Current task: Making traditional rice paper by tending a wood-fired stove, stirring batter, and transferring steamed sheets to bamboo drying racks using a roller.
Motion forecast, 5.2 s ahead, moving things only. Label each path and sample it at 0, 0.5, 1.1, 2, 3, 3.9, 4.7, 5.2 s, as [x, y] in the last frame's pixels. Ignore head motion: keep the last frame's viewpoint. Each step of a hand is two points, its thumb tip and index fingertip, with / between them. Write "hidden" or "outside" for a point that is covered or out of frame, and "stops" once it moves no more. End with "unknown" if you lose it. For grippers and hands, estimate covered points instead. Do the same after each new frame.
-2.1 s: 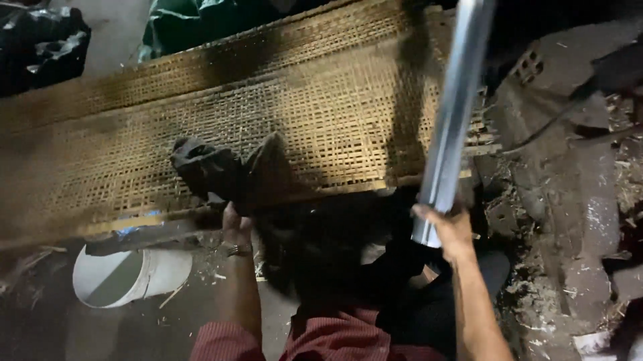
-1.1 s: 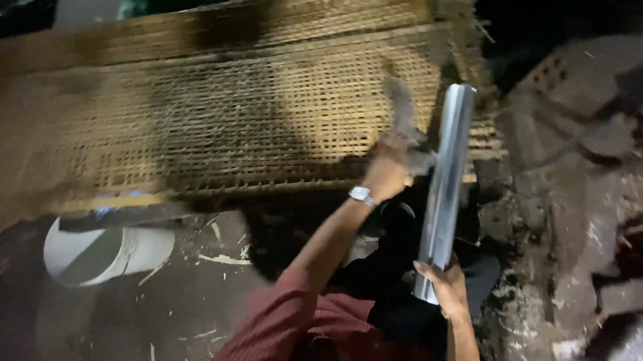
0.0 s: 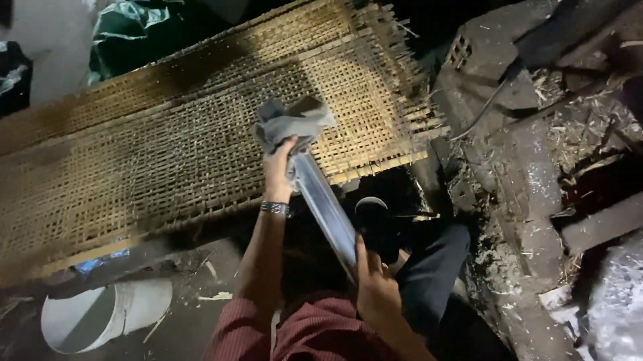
long shiny metal roller: [323, 206] [340, 175] [346, 201] [370, 178] [358, 158] [229, 101] [265, 141] [265, 141]
grey wiping cloth: [291, 125] [358, 165] [330, 160] [300, 101] [143, 157] hidden hidden hidden
left hand: [299, 138]/[293, 137] [339, 201]/[343, 178] [328, 187]/[323, 162] [330, 112]/[312, 89] [169, 161]/[154, 152] [279, 151]/[275, 150] [438, 190]/[433, 183] [514, 231]/[522, 217]
right hand: [357, 275]/[360, 238] [360, 284]/[377, 236] [394, 280]/[387, 270] [385, 272]/[414, 234] [360, 236]/[392, 210] [461, 248]/[459, 251] [545, 320]/[536, 319] outside

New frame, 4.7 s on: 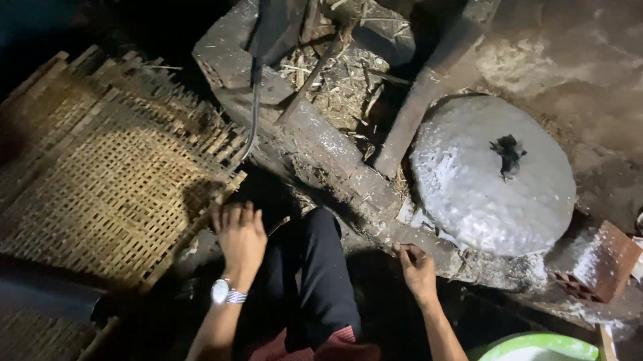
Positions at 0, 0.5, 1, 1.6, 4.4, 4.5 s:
long shiny metal roller: [42, 293] [42, 293] hidden hidden [31, 232] [102, 212]
left hand: [259, 212]/[252, 208] [332, 205]/[330, 190] [344, 200]/[345, 190] [344, 206]/[346, 192] [109, 234]/[101, 243] [162, 227]/[135, 234]
right hand: [397, 248]/[394, 250] [457, 233]/[458, 222] [515, 169]/[524, 177] [505, 171]/[524, 176] unknown

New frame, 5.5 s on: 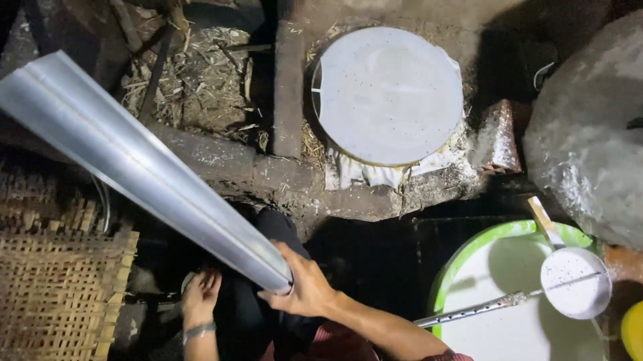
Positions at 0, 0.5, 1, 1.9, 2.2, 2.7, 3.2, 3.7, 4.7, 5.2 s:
long shiny metal roller: [156, 180] [114, 244] [235, 151] [474, 139] [467, 131] [442, 135] [432, 132] [370, 96] [394, 111] [409, 125]
thin bamboo stick: [156, 298] hidden hidden [254, 211] [260, 183] [270, 182] [298, 208] [328, 115] [296, 163] outside
round steamed rice paper sheet: [390, 95] [390, 95] [390, 95] [390, 95] [390, 95] [390, 95] [390, 95] [394, 97] [407, 78] [361, 76]
right hand: [264, 295]/[270, 243] [233, 325]/[233, 267] [278, 280]/[295, 217] [442, 240]/[493, 166] [433, 231]/[487, 166] [417, 230]/[461, 165] [408, 234]/[449, 179] [349, 149]/[382, 122] [405, 144]/[391, 141] [399, 103]/[375, 107]

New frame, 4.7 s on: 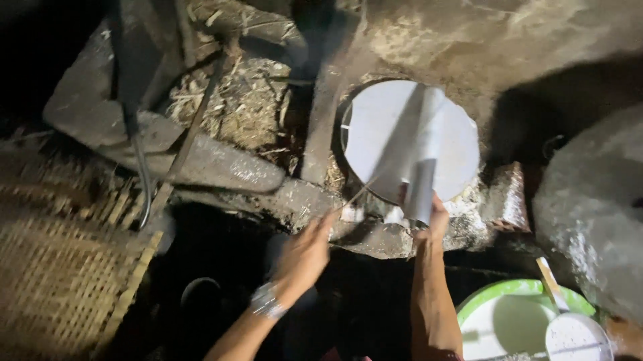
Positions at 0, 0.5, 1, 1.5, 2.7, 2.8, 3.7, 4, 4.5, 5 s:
long shiny metal roller: [425, 157] [437, 172] [450, 188] [290, 195] [314, 180] [310, 172] [317, 162] [323, 155] [331, 150] [332, 142]
thin bamboo stick: [359, 194] outside hidden hidden hidden hidden hidden hidden hidden hidden
long-handled metal ladle: [573, 344] [573, 344] [573, 344] [573, 344] [539, 319] [515, 286] [456, 174] [458, 156] [417, 174] [412, 180]
round steamed rice paper sheet: [430, 128] [409, 133] [375, 142] [312, 157] [362, 141] [348, 135] [311, 121] [319, 111] [344, 100] [353, 90]
left hand: [324, 249]/[336, 212] outside [188, 337]/[194, 333] [322, 275]/[264, 206] [330, 260]/[285, 185] [327, 259]/[277, 183] [335, 243]/[288, 179] [340, 241]/[293, 175] [346, 235]/[299, 172] [344, 227]/[302, 166]
right hand: [432, 189]/[419, 184] [424, 150]/[402, 151] [479, 195]/[464, 176] [324, 246]/[316, 195] outside [488, 345]/[483, 336] [458, 222]/[461, 218] [461, 200]/[473, 189] [409, 221]/[417, 207] [401, 226]/[409, 215]

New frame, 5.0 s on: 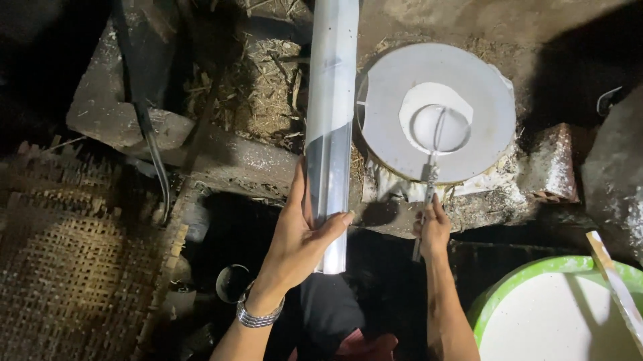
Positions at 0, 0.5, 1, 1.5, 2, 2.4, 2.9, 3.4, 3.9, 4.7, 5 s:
long shiny metal roller: [331, 125] [333, 126] [336, 120] [341, 118] [344, 128] [342, 131] [346, 123] [345, 118] [344, 124] [361, 142] [363, 136]
long-handled metal ladle: [434, 155] [416, 141] [454, 152] [439, 111] [407, 138] [435, 166] [473, 139] [432, 99] [461, 141] [607, 334] [578, 316]
round steamed rice paper sheet: [333, 65] [337, 66] [342, 60] [346, 59] [350, 68] [350, 70] [354, 59] [350, 55] [348, 60] [380, 80] [382, 68]
left hand: [348, 217]/[302, 153] [350, 213]/[303, 149] [351, 209]/[306, 148] [357, 202]/[311, 141] [359, 213]/[312, 151] [358, 218]/[311, 152] [361, 212]/[315, 150] [360, 205]/[315, 144] [358, 216]/[317, 151] [368, 232]/[326, 169] [369, 234]/[329, 166]
right hand: [425, 205]/[434, 193] [414, 191]/[417, 178] [442, 205]/[449, 192] [438, 159]/[442, 148] [408, 186]/[412, 175] [423, 219]/[429, 205] [464, 189]/[466, 173] [438, 144]/[438, 132] [449, 188]/[456, 177] [521, 350]/[523, 341] outside

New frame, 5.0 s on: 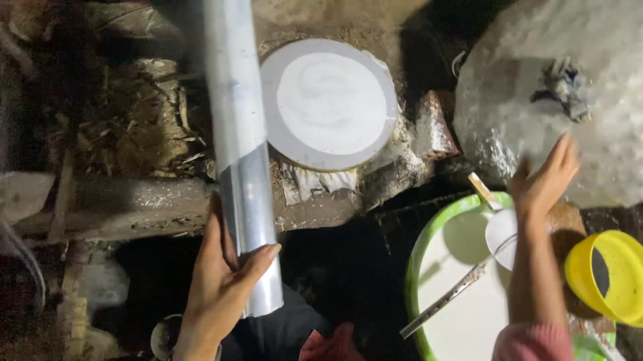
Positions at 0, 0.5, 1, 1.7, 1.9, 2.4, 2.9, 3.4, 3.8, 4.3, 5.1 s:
long shiny metal roller: [239, 150] [190, 153] [152, 151] [43, 168] [12, 230] outside outside outside outside outside outside
domed grey steamer lid: [558, 100] hidden hidden [284, 114] [253, 197] [253, 197] hidden hidden hidden hidden hidden
round steamed rice paper sheet: [234, 78] [155, 99] [111, 90] outside outside outside outside outside outside outside outside
left hand: [272, 247]/[216, 189] [236, 243]/[179, 183] [201, 240]/[136, 176] [145, 258]/[15, 224] [58, 342]/[50, 231] outside outside outside outside outside outside

